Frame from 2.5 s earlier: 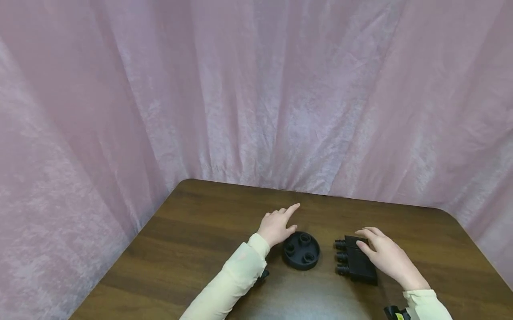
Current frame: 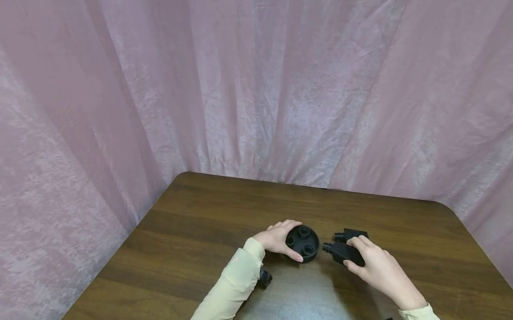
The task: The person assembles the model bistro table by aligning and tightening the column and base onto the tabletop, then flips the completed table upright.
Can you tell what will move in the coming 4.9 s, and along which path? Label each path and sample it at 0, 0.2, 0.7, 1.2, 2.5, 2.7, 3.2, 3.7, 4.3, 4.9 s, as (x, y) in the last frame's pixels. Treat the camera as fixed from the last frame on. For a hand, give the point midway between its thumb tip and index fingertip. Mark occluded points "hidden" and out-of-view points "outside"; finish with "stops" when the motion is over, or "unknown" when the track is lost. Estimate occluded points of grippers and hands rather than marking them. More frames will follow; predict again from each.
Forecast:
black square leg with threaded tip: (346, 253) (338, 245) (324, 240) (317, 236) (316, 238) (313, 239) (312, 242) (312, 244) (309, 248) (306, 245)
right hand: (341, 254) (332, 243) (319, 236) (311, 231) (312, 232) (307, 234) (311, 237) (313, 240) (305, 242) (302, 240)

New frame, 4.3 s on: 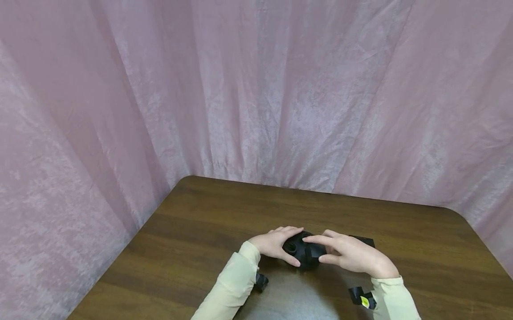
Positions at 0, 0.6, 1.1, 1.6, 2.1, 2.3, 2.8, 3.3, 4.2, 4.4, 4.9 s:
right hand: (308, 249) (306, 246) (305, 239) (313, 238) (319, 239) (315, 233) (322, 250) (322, 253) (316, 250) (339, 247) (369, 255)

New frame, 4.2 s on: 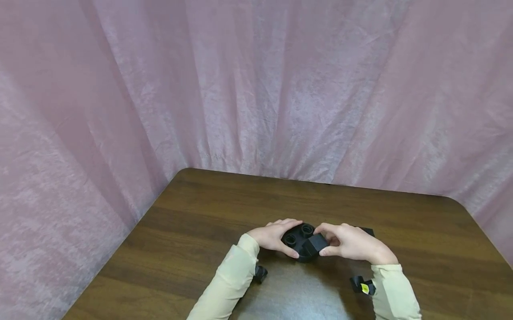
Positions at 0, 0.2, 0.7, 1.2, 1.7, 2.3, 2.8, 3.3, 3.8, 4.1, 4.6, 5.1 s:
black square leg with threaded tip: hidden (359, 250) (361, 249) (358, 250) (348, 228) (321, 224) (315, 223) (310, 221) (312, 222) (309, 224) stops
right hand: (315, 243) (339, 239) (368, 247) (363, 252) (347, 229) (322, 223) (319, 220) (316, 217) (313, 220) (310, 221) (306, 214) (298, 213)

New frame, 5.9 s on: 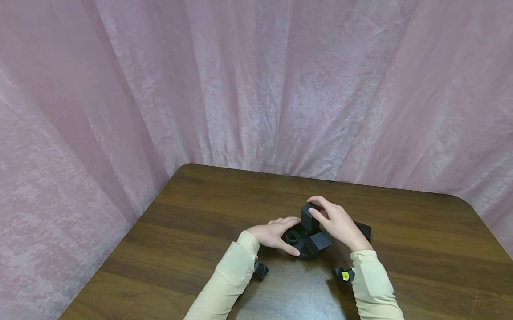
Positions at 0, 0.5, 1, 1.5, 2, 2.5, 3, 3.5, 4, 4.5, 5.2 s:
right hand: (305, 205) (305, 203) (309, 206) (318, 213) (316, 217) (312, 218) (304, 215) (303, 212) (303, 206) (308, 206) (310, 212)

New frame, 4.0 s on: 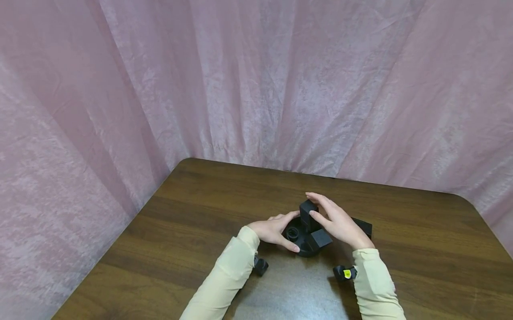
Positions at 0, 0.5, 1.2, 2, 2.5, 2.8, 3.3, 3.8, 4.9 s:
round black tabletop with three sockets: (302, 237) (302, 238) (302, 240) (302, 239) (303, 240) (304, 232) (308, 235) (311, 237) (309, 222)
black square leg with threaded tip: (317, 241) (317, 241) (317, 241) (317, 241) (317, 241) (319, 234) (328, 232) (331, 231) (320, 200)
black square leg with threaded tip: (309, 215) (311, 216) (315, 217) (315, 218) (315, 218) (310, 211) (308, 211) (307, 213) (294, 205)
black square leg with threaded tip: (362, 228) (362, 228) (362, 228) (356, 227) (353, 223) (355, 215) (356, 205) (347, 209) (320, 218)
right hand: (305, 203) (310, 203) (312, 209) (352, 224) (351, 225) (352, 216) (354, 205) (343, 207) (314, 216)

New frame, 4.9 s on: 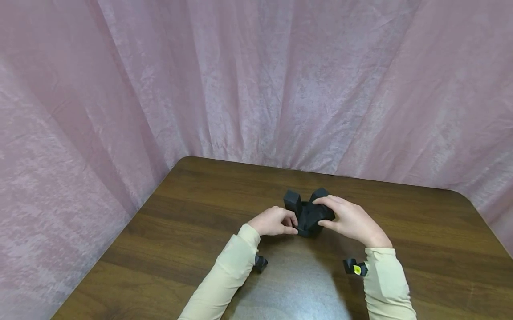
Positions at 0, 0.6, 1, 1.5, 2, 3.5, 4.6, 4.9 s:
black square leg with threaded tip: (318, 214) (316, 221) (315, 222) (312, 222) (309, 221) (313, 217) (316, 220) (314, 222)

